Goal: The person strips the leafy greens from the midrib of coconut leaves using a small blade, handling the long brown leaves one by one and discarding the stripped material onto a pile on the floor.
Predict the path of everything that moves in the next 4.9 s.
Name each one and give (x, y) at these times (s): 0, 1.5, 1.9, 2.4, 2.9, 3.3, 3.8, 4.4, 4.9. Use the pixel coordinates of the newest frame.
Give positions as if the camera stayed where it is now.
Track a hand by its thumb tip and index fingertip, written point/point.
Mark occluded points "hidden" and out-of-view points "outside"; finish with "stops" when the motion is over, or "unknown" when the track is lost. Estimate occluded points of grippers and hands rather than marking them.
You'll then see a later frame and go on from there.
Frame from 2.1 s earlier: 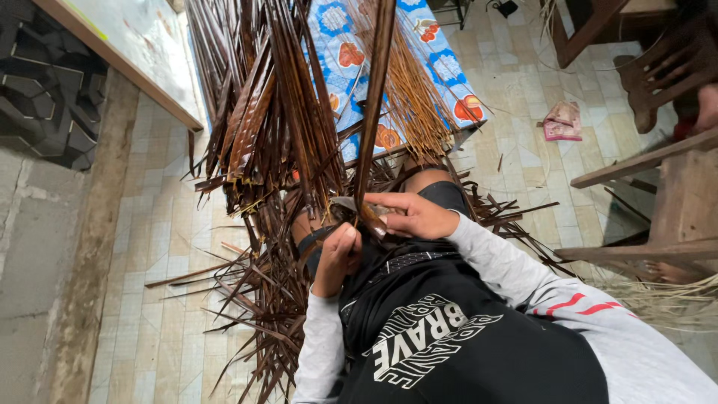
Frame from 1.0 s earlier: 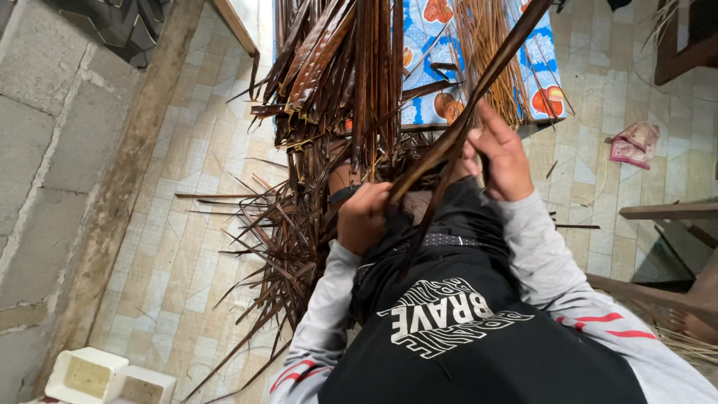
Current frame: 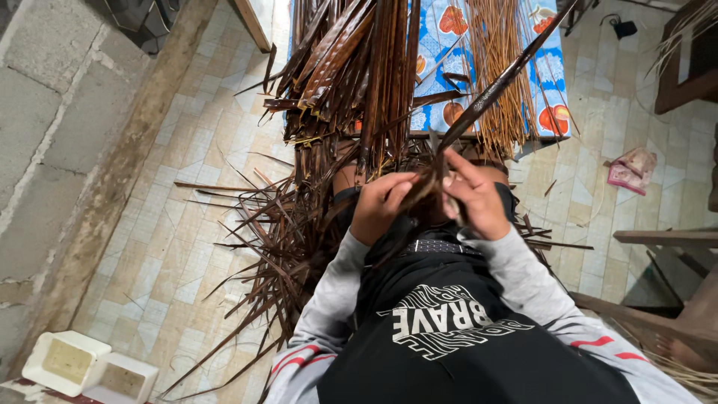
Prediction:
small knife: (440, 155) (410, 199) (435, 181) (467, 151) (478, 152) (487, 147) (492, 146) (519, 142) (526, 148)
long brown coconut leaf: (488, 99) (533, 153) (543, 142) (536, 116) (532, 126) (533, 124) (527, 142) (525, 148) (528, 154)
left hand: (410, 181)/(418, 171) (402, 195)/(400, 166) (407, 197)/(411, 192) (414, 201)/(415, 195) (413, 201)/(417, 194) (414, 200)/(420, 191) (420, 208)/(424, 203) (429, 208)/(434, 202) (430, 214)/(439, 212)
right hand: (446, 183)/(448, 147) (417, 215)/(408, 175) (439, 197)/(429, 161) (468, 169)/(461, 139) (480, 170)/(473, 140) (487, 161)/(479, 136) (495, 168)/(497, 133) (511, 163)/(524, 124) (524, 168)/(551, 128)

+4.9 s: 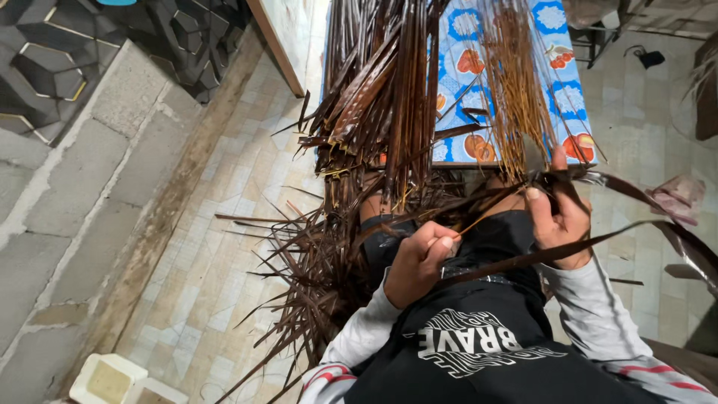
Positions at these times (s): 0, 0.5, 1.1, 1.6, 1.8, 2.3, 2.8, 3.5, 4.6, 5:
small knife: (537, 174) (509, 180) (447, 211) (455, 209) (484, 192) (464, 194) (434, 213) (437, 199) (504, 149) (511, 142)
long brown coconut leaf: (538, 178) (485, 207) (444, 230) (436, 196) (458, 192) (450, 197) (439, 179) (451, 182) (483, 172) (489, 173)
left hand: (447, 237)/(456, 235) (373, 208)/(379, 205) (432, 217)/(435, 213) (416, 217)/(419, 217) (425, 226)/(429, 222) (427, 222)/(431, 213) (424, 208)/(427, 207) (430, 217)/(436, 218) (432, 237)/(433, 225) (432, 233)/(444, 223)
right hand: (538, 192)/(559, 154) (533, 193)/(542, 147) (466, 226)/(443, 193) (462, 222)/(449, 183) (487, 187)/(472, 161) (468, 201)/(455, 171) (449, 225)/(432, 192) (449, 217)/(433, 188) (505, 162)/(490, 146) (506, 161)/(495, 151)

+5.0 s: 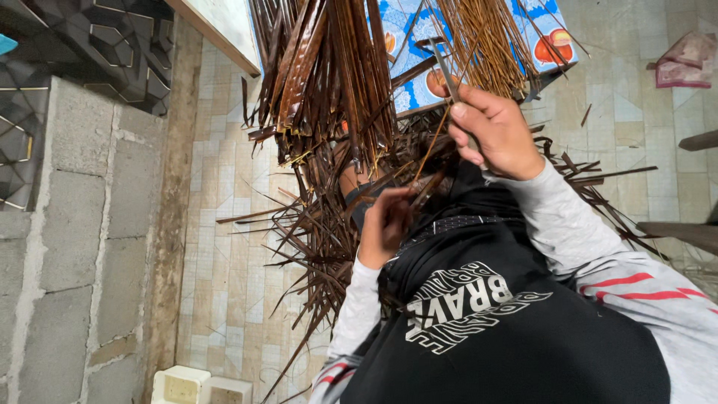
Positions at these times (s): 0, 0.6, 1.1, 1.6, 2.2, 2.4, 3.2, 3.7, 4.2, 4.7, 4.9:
small knife: (452, 88) (421, 106) (445, 88) (435, 101) (439, 86) (433, 127) (389, 171) (388, 181) (406, 149) (410, 148) (402, 156)
long brown coconut leaf: (441, 126) (416, 143) (424, 133) (419, 136) (404, 147) (396, 148) (397, 153) (407, 142) (402, 164) (401, 162) (412, 138)
left hand: (402, 203)/(411, 190) (405, 192)/(407, 174) (398, 193)/(408, 181) (394, 195)/(402, 191) (384, 200)/(393, 198) (381, 193)/(392, 189) (392, 190)/(397, 187) (407, 193)/(391, 181) (401, 193)/(394, 177) (398, 204)/(397, 190) (399, 203)/(401, 189)
right hand: (452, 110)/(437, 102) (424, 124)/(410, 121) (439, 106)/(424, 81) (437, 105)/(418, 85) (440, 101)/(424, 68) (421, 137)/(405, 110) (400, 185)/(387, 163) (398, 194)/(379, 168) (416, 161)/(402, 139) (424, 159)/(404, 128) (413, 171)/(394, 140)

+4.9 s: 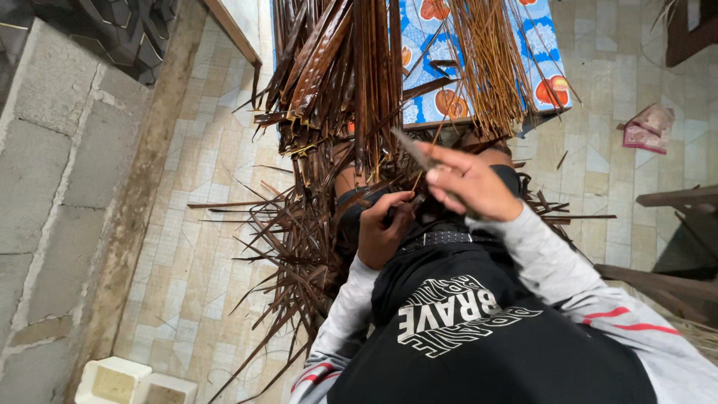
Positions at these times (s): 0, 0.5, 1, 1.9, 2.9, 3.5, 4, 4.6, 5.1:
small knife: (422, 159) (446, 124) (471, 101) (418, 156) (397, 190) (399, 166) (414, 184) (399, 177) (416, 140)
long brown coconut leaf: (433, 144) (455, 119) (454, 138) (411, 174) (203, 103) (346, 126) (399, 204) (398, 144) (410, 144)
left hand: (408, 206)/(412, 193) (433, 182)/(435, 160) (419, 199)/(423, 185) (395, 197)/(400, 186) (331, 169)/(333, 163) (373, 177)/(368, 164) (398, 202)/(391, 200) (394, 184)/(398, 177) (399, 187)/(403, 177)
right hand: (431, 175)/(416, 143) (454, 143)/(440, 118) (474, 121)/(458, 101) (429, 166)/(413, 146) (386, 208)/(392, 192) (390, 189)/(390, 182) (421, 208)/(417, 204) (410, 178)/(397, 168) (415, 156)/(411, 151)

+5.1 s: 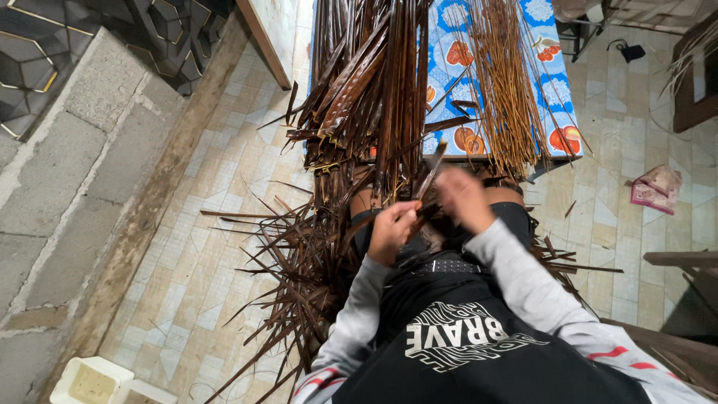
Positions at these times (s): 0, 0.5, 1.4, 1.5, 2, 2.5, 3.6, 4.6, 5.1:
small knife: (435, 171) (419, 184) (435, 145) (436, 144) (450, 142) (468, 134) (408, 204) (455, 133) (413, 163)
long brown coconut leaf: (429, 174) (432, 164) (430, 166) (428, 166) (433, 164) (422, 178) (413, 180) (439, 175) (405, 158)
left hand: (415, 212)/(419, 204) (416, 208)/(420, 199) (409, 211)/(414, 197) (410, 212)/(413, 199) (406, 210)/(412, 195) (397, 216)/(401, 203) (408, 207)/(409, 199) (417, 210)/(418, 202) (396, 203)/(395, 196)
right hand: (432, 185)/(429, 180) (428, 194)/(422, 183) (439, 165)/(437, 123) (439, 161)/(434, 131) (454, 153)/(448, 134) (468, 123)/(450, 127) (415, 211)/(408, 190) (452, 140)/(450, 147) (420, 170)/(414, 167)

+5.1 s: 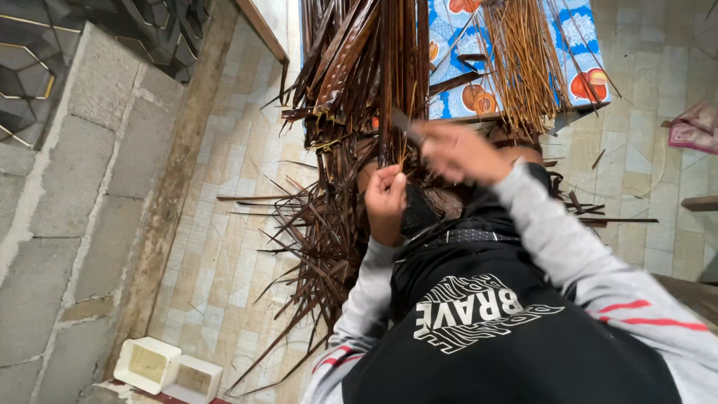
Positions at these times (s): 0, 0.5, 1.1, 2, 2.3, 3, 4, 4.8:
small knife: (415, 135) (415, 152) (414, 173) (448, 159) (506, 112) (485, 107) (428, 167) (431, 171)
long brown coconut leaf: (407, 129) (423, 135) (428, 138) (470, 132) (504, 82) hidden hidden hidden
long brown coconut leaf: hidden hidden hidden hidden hidden (391, 66) (438, 91) (454, 91)
left hand: (403, 177)/(401, 170) (413, 184)/(414, 179) (417, 187)/(418, 185) (406, 149)/(414, 148) (402, 143)/(398, 121) (386, 147)/(385, 137) (418, 162)/(427, 180) (432, 178)/(435, 196)
right hand: (423, 142)/(417, 139) (452, 121)/(440, 121) (425, 173)/(414, 170) (447, 167)/(455, 161) (483, 124)/(497, 132) (477, 129)/(480, 96) (438, 180)/(427, 162) (446, 188)/(431, 154)

